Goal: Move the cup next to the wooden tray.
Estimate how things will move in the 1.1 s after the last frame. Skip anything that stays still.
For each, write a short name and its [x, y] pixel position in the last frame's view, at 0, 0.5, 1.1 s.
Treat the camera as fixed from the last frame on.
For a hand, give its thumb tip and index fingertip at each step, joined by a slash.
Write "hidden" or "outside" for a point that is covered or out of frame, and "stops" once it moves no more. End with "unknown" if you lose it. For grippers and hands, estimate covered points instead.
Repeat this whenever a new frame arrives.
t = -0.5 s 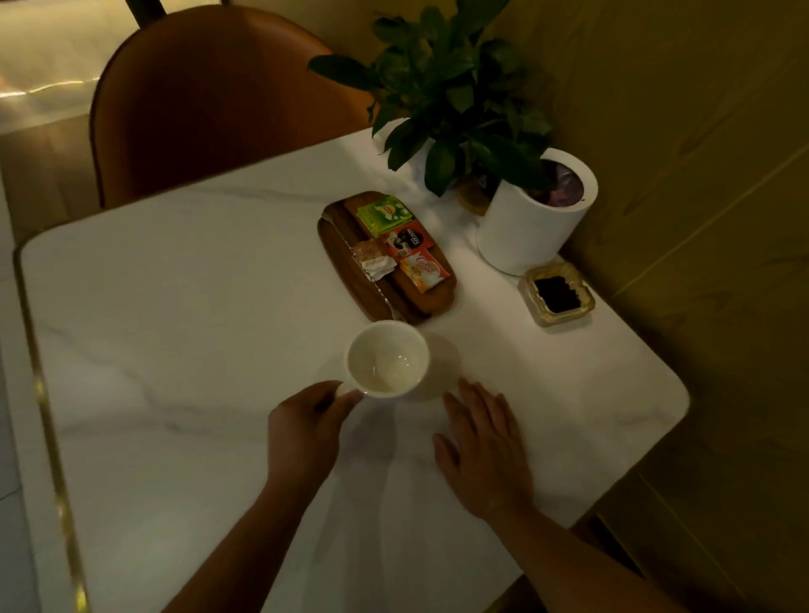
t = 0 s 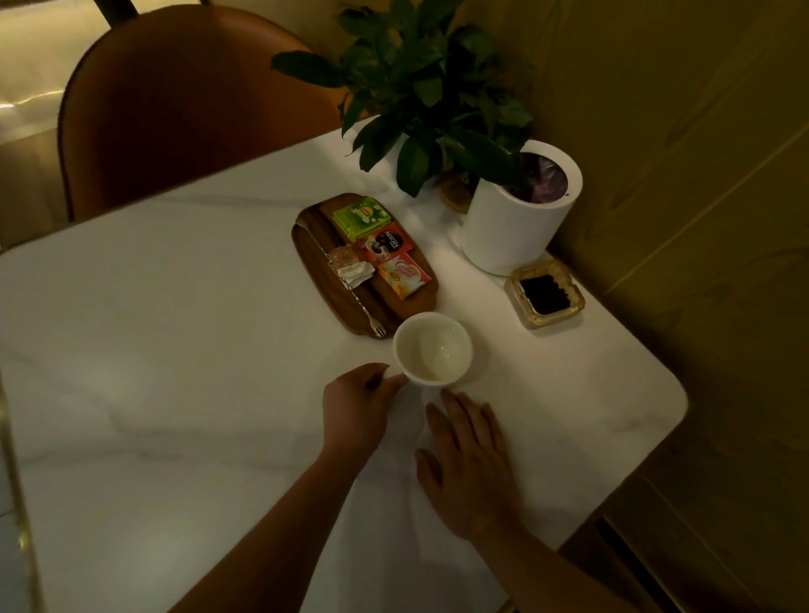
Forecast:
left hand: [401, 370]/[392, 397] [399, 364]/[400, 365] [401, 362]/[399, 359]

